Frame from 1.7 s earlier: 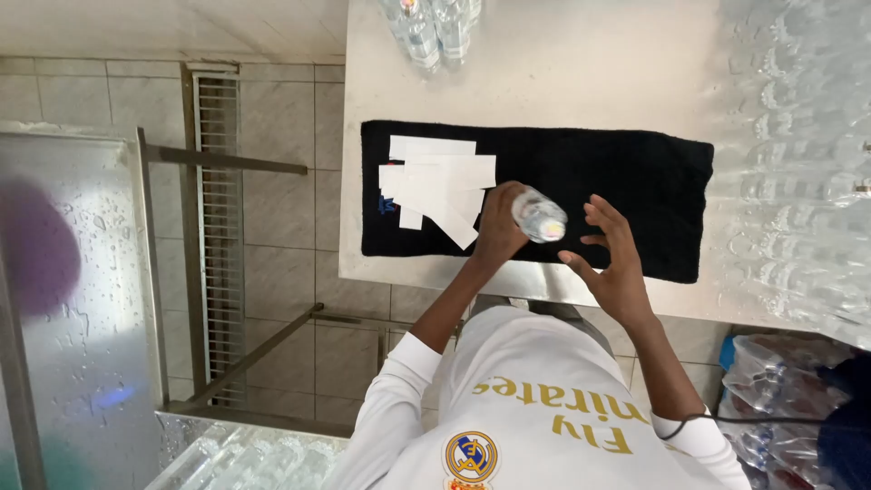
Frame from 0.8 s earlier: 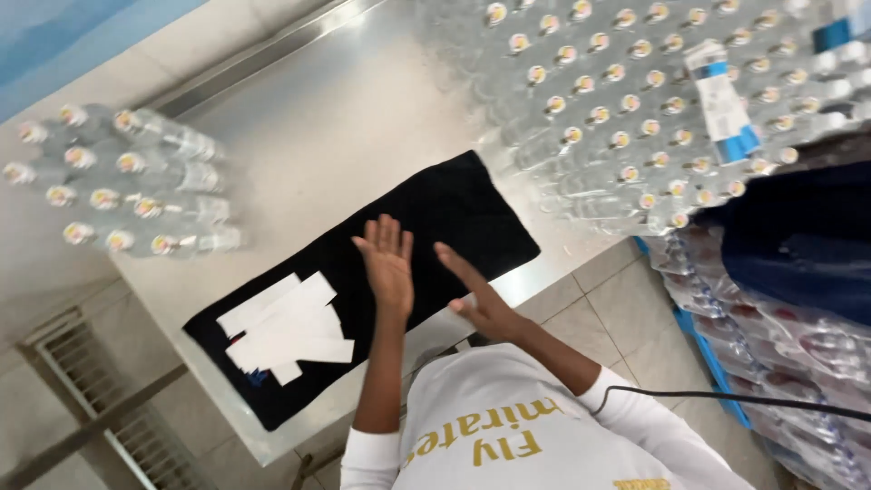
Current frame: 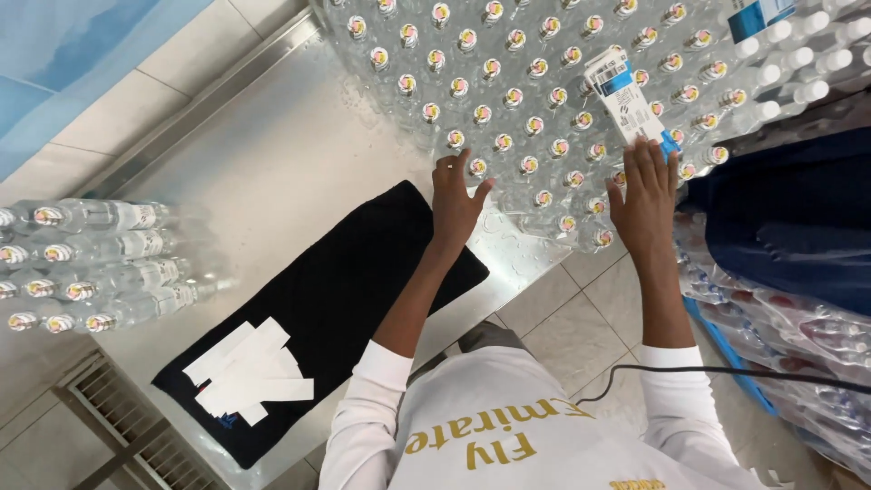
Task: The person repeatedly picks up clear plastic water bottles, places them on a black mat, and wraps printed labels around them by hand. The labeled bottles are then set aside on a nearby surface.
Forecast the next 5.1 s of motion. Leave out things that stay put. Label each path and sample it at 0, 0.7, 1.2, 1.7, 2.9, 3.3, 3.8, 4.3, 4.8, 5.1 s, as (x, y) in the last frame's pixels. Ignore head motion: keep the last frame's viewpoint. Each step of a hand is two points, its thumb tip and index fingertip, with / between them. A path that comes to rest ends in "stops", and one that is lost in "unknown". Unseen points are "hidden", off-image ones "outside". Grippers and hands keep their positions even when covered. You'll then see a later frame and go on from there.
clear plastic water bottle: (490, 188) (376, 308) (370, 303) (352, 314) (364, 296) (351, 302) (333, 320) stops
blue and white printed label: (631, 106) (634, 111) (610, 151) (583, 195) (438, 276) (399, 307) (367, 327) (357, 359) (375, 348) (328, 365)
left hand: (494, 180)/(469, 149) (344, 270)/(342, 272) (339, 264)/(336, 271) (301, 306)/(294, 301) (366, 277)/(311, 271) (367, 289)/(313, 278) (340, 329)/(342, 323) (341, 363)/(344, 348) (335, 364)/(339, 354) (305, 361)/(305, 349)
right hand: (608, 180)/(624, 146) (629, 161)/(641, 149) unknown

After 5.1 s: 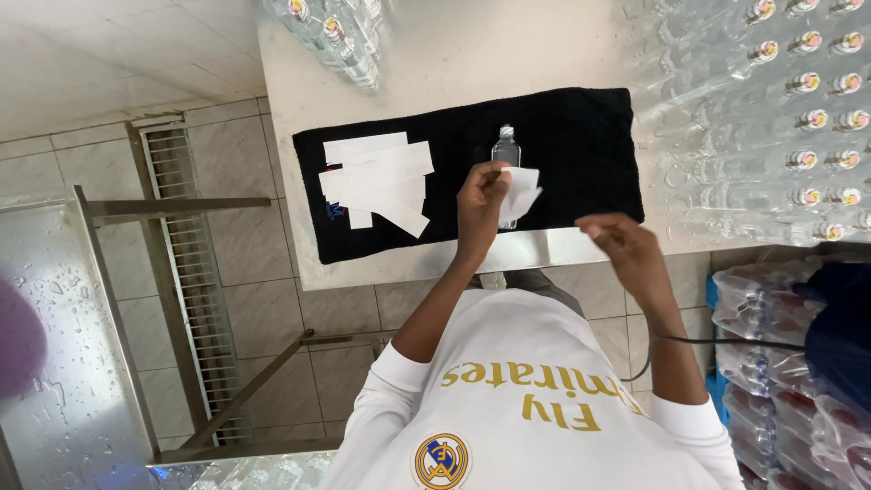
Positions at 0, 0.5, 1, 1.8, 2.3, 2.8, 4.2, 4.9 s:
blue and white printed label: (519, 193) (538, 196) (544, 204) (534, 166) (497, 199) (518, 210) (509, 210) (506, 208)
left hand: (508, 175)/(507, 167) (525, 189)/(523, 175) (529, 202)/(537, 186) (357, 181)/(329, 181) (475, 192)/(474, 195) (497, 211)/(494, 213) (492, 212)/(478, 206) (493, 210)/(472, 203)
right hand: (589, 230)/(584, 222) (565, 193)/(569, 183) (544, 203)/(552, 189) (579, 175)/(569, 168) (552, 216)/(548, 207) (534, 209)/(532, 213) (520, 206)/(526, 212) (512, 207)/(535, 204)

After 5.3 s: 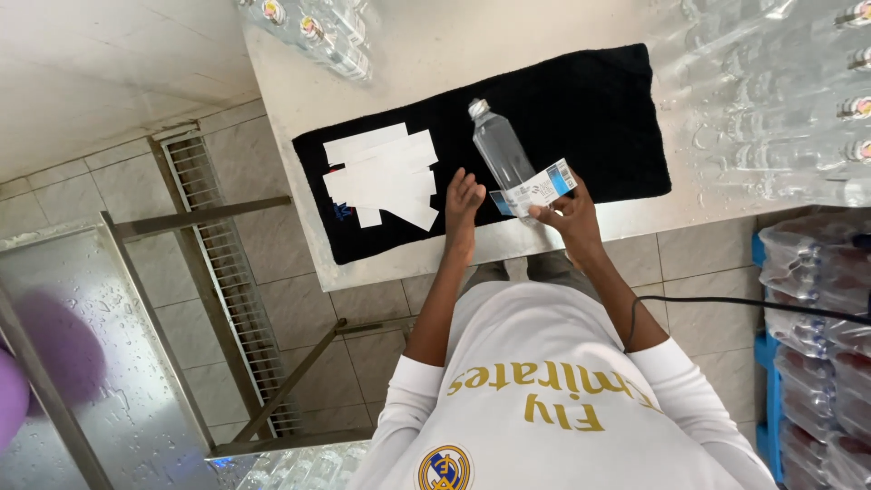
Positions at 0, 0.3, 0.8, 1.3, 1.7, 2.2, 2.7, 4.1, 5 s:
clear plastic water bottle: (505, 157) (492, 172) (528, 173) (626, 153) (622, 205) (578, 194) (441, 68) outside outside
blue and white printed label: (533, 191) (533, 175) (548, 193) (558, 142) (579, 181) (551, 175) (443, 82) outside outside
left hand: (485, 186)/(462, 170) (493, 151)/(461, 147) (562, 172)/(515, 143) (621, 194)/(599, 151) (581, 177)/(568, 148) (568, 183)/(542, 148) (462, 81)/(423, 62) outside (739, 18)/outside
right hand: (528, 210)/(561, 167) (534, 206)/(576, 160) (526, 215)/(539, 164) (582, 173)/(622, 121) (573, 221)/(617, 164) (541, 211)/(570, 163) (585, 161)/(597, 107) outside outside

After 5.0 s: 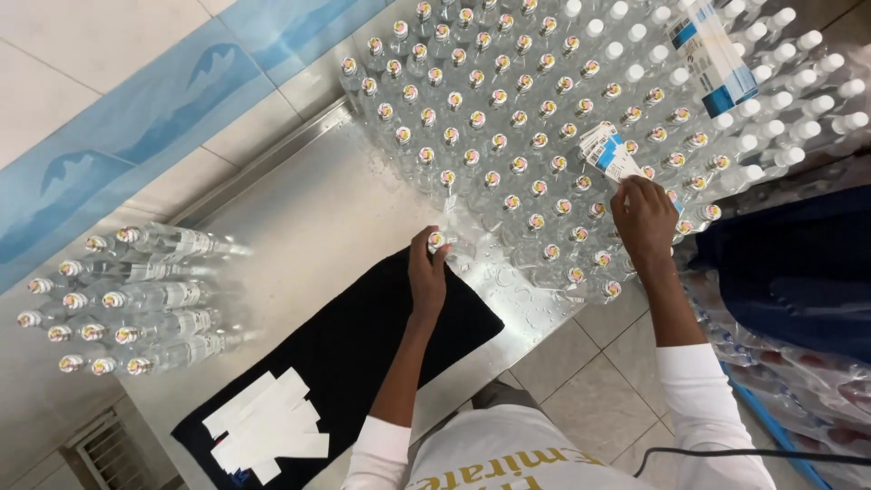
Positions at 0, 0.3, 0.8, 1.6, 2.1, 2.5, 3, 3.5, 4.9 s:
clear plastic water bottle: (459, 249) (398, 337) (386, 356) (325, 407) stops
blue and white printed label: (619, 161) (614, 157) (446, 318) (352, 398) (364, 428) (334, 435) (338, 455) (343, 450) (339, 438)
left hand: (445, 244)/(435, 229) (358, 305)/(366, 306) (353, 311)/(351, 320) (337, 395)/(344, 383) (350, 419)/(352, 410) (299, 427)/(301, 420) (335, 438)/(338, 423) (347, 449)/(345, 423) (334, 429)/(338, 425)
right hand: (621, 185)/(622, 181) (629, 174)/(629, 176) (458, 315)/(458, 306) (360, 405)/(355, 382) (360, 410)/(361, 401) (390, 444)/(393, 432) (359, 429)/(360, 420) (357, 431)/(356, 428) (393, 426)/(385, 416)

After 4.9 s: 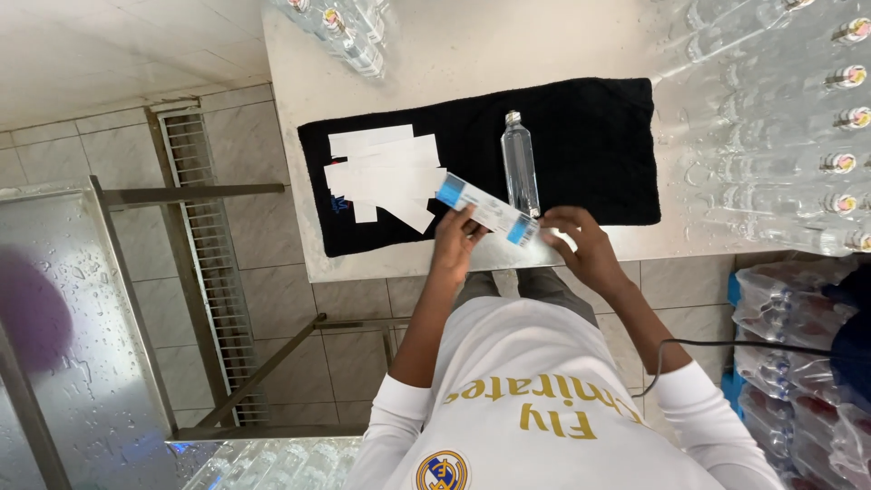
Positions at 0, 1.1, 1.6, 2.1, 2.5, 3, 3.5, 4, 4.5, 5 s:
clear plastic water bottle: (520, 166) (604, 148) (565, 161) (506, 168) (509, 173) (509, 173) (509, 173) (509, 173) (508, 173) (490, 201)
blue and white printed label: (487, 210) (462, 193) (468, 207) (485, 193) (514, 201) (513, 206) (513, 207) (511, 208) (507, 205) (521, 220)
left hand: (471, 204)/(470, 204) (449, 192)/(449, 189) (454, 203)/(453, 201) (477, 198)/(482, 203) (502, 204)/(502, 216) (503, 206)/(493, 215) (508, 205)/(490, 214) (504, 206)/(475, 212) (499, 209)/(488, 212) (494, 188)/(474, 173)
right hand: (548, 229)/(542, 217) (600, 171)/(626, 155) (548, 176)/(581, 157) (504, 211)/(523, 187) (533, 199)/(535, 207) (527, 202)/(531, 207) (528, 201)/(532, 208) (524, 202)/(531, 209) (508, 206)/(536, 198) (518, 243)/(558, 195)

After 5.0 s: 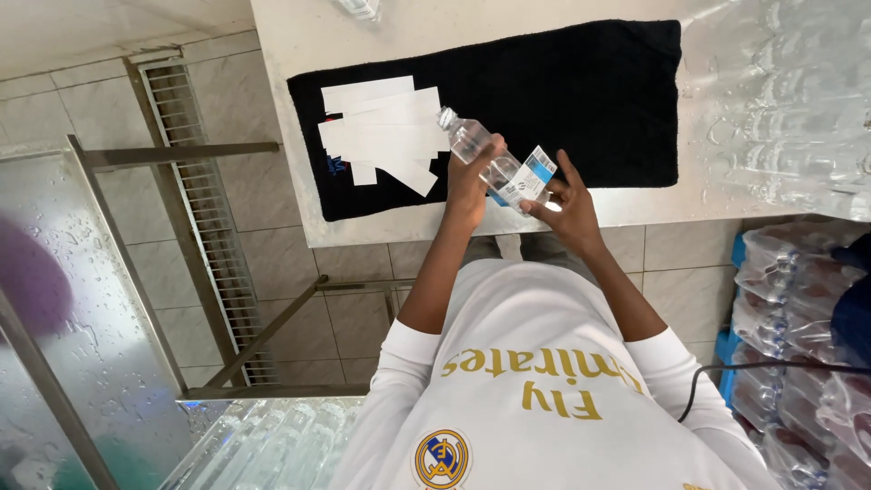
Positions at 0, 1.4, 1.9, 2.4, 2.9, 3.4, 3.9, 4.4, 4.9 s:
clear plastic water bottle: (493, 161) (573, 160) (510, 148) outside outside stops
clear plastic water bottle: hidden hidden hidden hidden hidden outside (683, 54) (521, 133) (550, 133)
blue and white printed label: (525, 181) (523, 147) (480, 144) outside outside stops
blue and white printed label: hidden hidden hidden hidden hidden outside outside (758, 85) (589, 148)
left hand: (497, 146)/(475, 130) (536, 166)/(517, 134) (500, 164)/(460, 129) (419, 217)/(403, 203) (484, 156)/(478, 139) outside (678, 35)/(666, 5) (534, 77)/(511, 82) (552, 120)/(553, 112)
right hand: (521, 206)/(566, 154) (534, 175)/(576, 133) (487, 170)/(518, 124) outside outside outside outside (769, 114)/(781, 103) (608, 159)/(615, 142)

